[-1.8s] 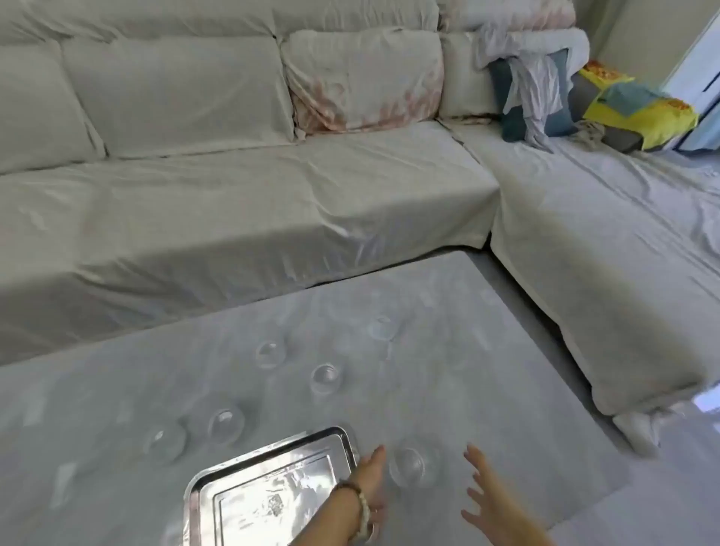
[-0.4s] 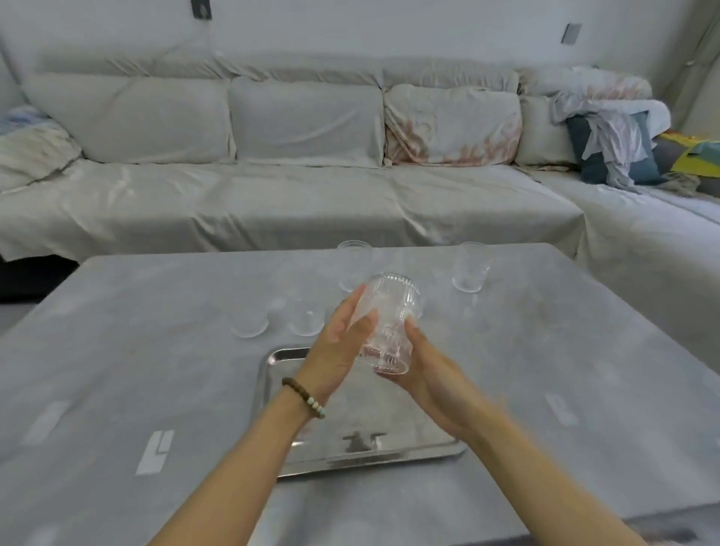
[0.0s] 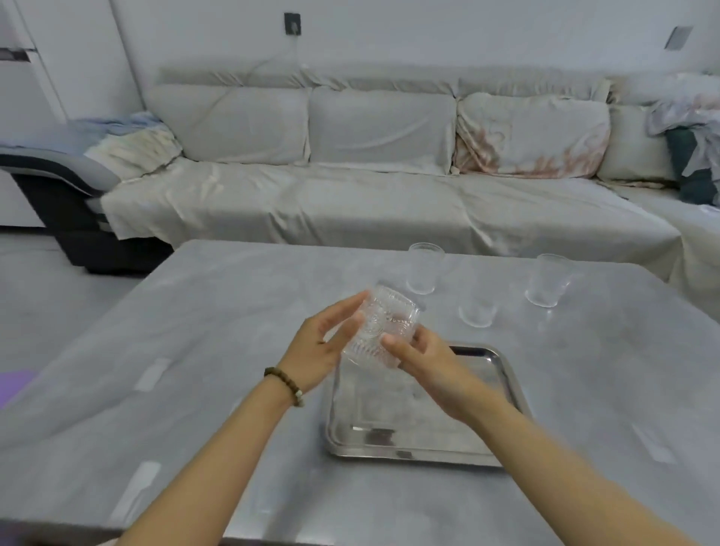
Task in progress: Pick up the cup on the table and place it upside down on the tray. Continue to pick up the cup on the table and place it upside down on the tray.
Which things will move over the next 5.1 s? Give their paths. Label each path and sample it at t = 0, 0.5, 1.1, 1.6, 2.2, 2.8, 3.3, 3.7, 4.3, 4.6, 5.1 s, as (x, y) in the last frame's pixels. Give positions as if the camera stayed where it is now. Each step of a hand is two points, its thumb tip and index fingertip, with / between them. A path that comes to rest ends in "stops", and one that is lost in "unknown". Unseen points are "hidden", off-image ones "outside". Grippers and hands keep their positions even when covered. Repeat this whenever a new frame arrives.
clear ribbed glass cup: (380, 328) (369, 347) (366, 353) (367, 358) stops
clear ribbed glass cup: (322, 297) (322, 297) (322, 297) (322, 297) (323, 295) (344, 239) (436, 272) (443, 332) (420, 358) stops
left hand: (367, 313)/(373, 290) (331, 367)/(326, 348) (333, 372)/(329, 352) (301, 316)/(298, 306) (341, 286)/(313, 260) (335, 222)/(324, 212) (396, 266)/(391, 257) (383, 329)/(354, 304) (381, 328)/(366, 314) (382, 328)/(367, 314) (364, 300)/(350, 293)
right hand: (375, 339)/(375, 321) (353, 370)/(374, 330) (352, 377)/(372, 333) (375, 307)/(390, 279) (349, 282)/(362, 258) (373, 243)/(375, 224) (460, 268)/(459, 250) (436, 334)/(445, 290) (408, 361)/(409, 322) (405, 361)/(407, 322) (416, 319)/(417, 301)

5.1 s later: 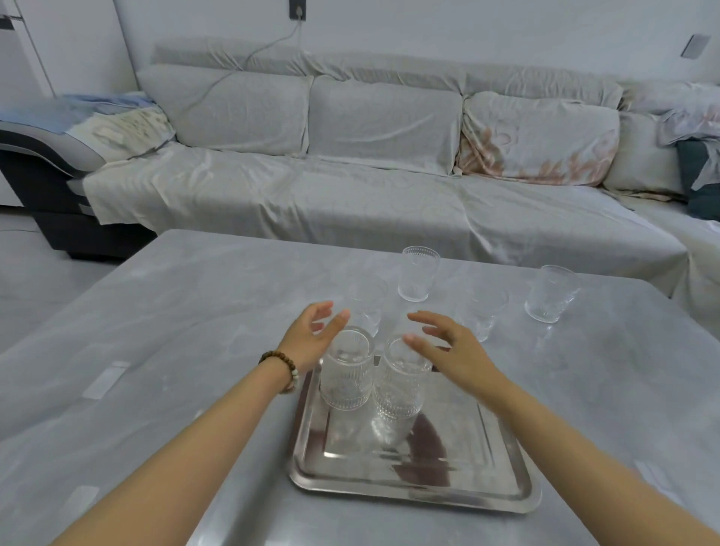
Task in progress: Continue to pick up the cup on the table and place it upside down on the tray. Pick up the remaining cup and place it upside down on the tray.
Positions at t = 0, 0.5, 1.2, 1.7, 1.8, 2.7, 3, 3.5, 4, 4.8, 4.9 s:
clear ribbed glass cup: (362, 311) (365, 307) (401, 258) (482, 302) (494, 323) (462, 384) stops
clear ribbed glass cup: (481, 314) (481, 314) (481, 314) (481, 314) (481, 314) (481, 314) (481, 314) (481, 314) (481, 314) (498, 284) (504, 269)
left hand: (346, 310)/(333, 300) (386, 299)/(361, 270) (392, 235)/(380, 226) (444, 307)/(427, 290) (441, 331)/(420, 304) (429, 367)/(411, 328) (430, 367)/(412, 328) (431, 367)/(409, 327) (475, 292)/(449, 272) (518, 279)/(483, 249) (521, 258)/(485, 233)
right hand: (403, 335)/(405, 314) (391, 293)/(388, 306) (428, 263)/(406, 268) (519, 302)/(517, 279) (507, 322)/(519, 288) (450, 386)/(468, 336) (445, 384)/(462, 335) (454, 370)/(462, 332) (516, 294)/(508, 293) (529, 288)/(514, 278) (537, 275)/(523, 265)

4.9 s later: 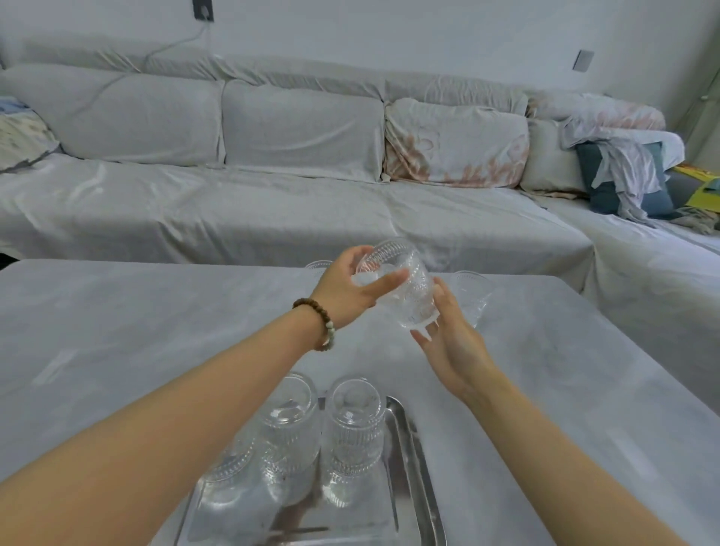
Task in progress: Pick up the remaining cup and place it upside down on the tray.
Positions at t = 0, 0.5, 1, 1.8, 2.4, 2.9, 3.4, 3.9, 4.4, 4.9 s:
clear ribbed glass cup: (399, 284) (258, 366) (197, 495) (190, 513) (198, 509) stops
clear ribbed glass cup: (319, 272) (319, 272) (319, 272) (319, 272) (319, 272) (319, 272) (326, 292) (329, 270) (293, 299) (305, 426)
left hand: (406, 272)/(376, 245) (217, 400)/(225, 314) (121, 482)/(167, 462) (155, 481)/(177, 446) (143, 455)/(161, 436) (259, 281)/(258, 276) (339, 283)/(315, 257) (323, 249)/(309, 232) (203, 292)/(228, 265) (184, 449)/(208, 400)
right hand: (432, 287)/(422, 276) (282, 365)/(301, 311) (154, 523)/(220, 410) (160, 511)/(197, 446) (193, 474)/(214, 429) (347, 289)/(344, 289) (357, 283)/(349, 292) (349, 256)/(334, 259) (302, 310)/(292, 296) (285, 448)/(330, 376)

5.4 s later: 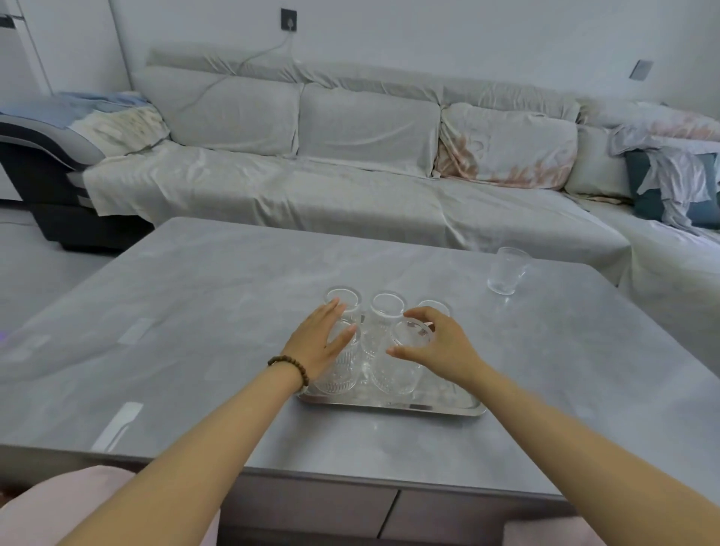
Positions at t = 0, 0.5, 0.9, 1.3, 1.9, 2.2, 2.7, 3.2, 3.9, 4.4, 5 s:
clear ribbed glass cup: (402, 356) (388, 362) stops
clear ribbed glass cup: (507, 270) (507, 270) (507, 270) (507, 270) (507, 270) (507, 270) (507, 263) (500, 228) (463, 323) (445, 364) (439, 366)
left hand: (355, 326)/(345, 300) (355, 326)/(346, 301) (356, 326)/(348, 302) (368, 280)/(363, 279) (489, 253)/(476, 254) (523, 264)/(498, 245) (525, 254)/(497, 242) (496, 208)/(470, 218) (400, 335)/(395, 307) stops
right hand: (385, 348)/(401, 313) (366, 353)/(384, 317) (378, 341)/(388, 317) (422, 300)/(424, 288) (541, 277)/(534, 283) (541, 269)/(521, 277) (533, 264)/(519, 263) (526, 233)/(506, 232) (476, 323)/(481, 281) (438, 366)/(441, 324) (426, 365)/(432, 327)

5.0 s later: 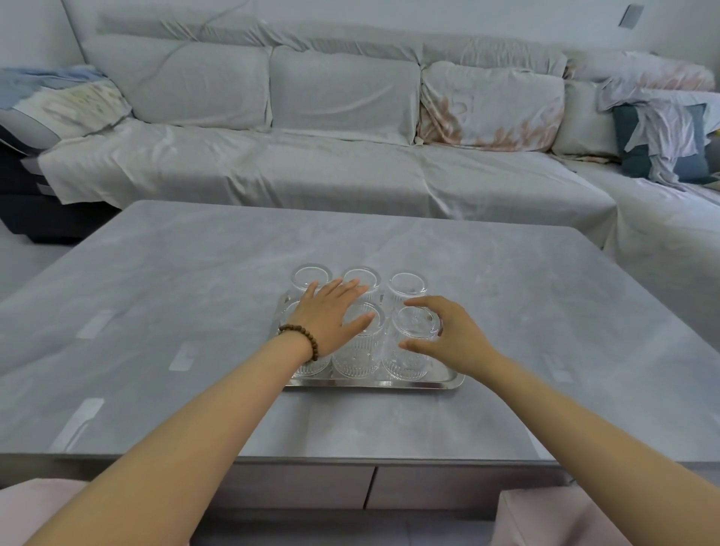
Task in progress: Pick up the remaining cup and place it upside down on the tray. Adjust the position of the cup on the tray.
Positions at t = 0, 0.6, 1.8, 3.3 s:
left hand: (372, 312)/(366, 282) (321, 345)/(275, 275) (330, 365)/(302, 301) (358, 337)/(360, 286)
right hand: (398, 341)/(404, 301) (396, 372)/(429, 291) (399, 373)/(419, 301) (399, 357)/(386, 296)

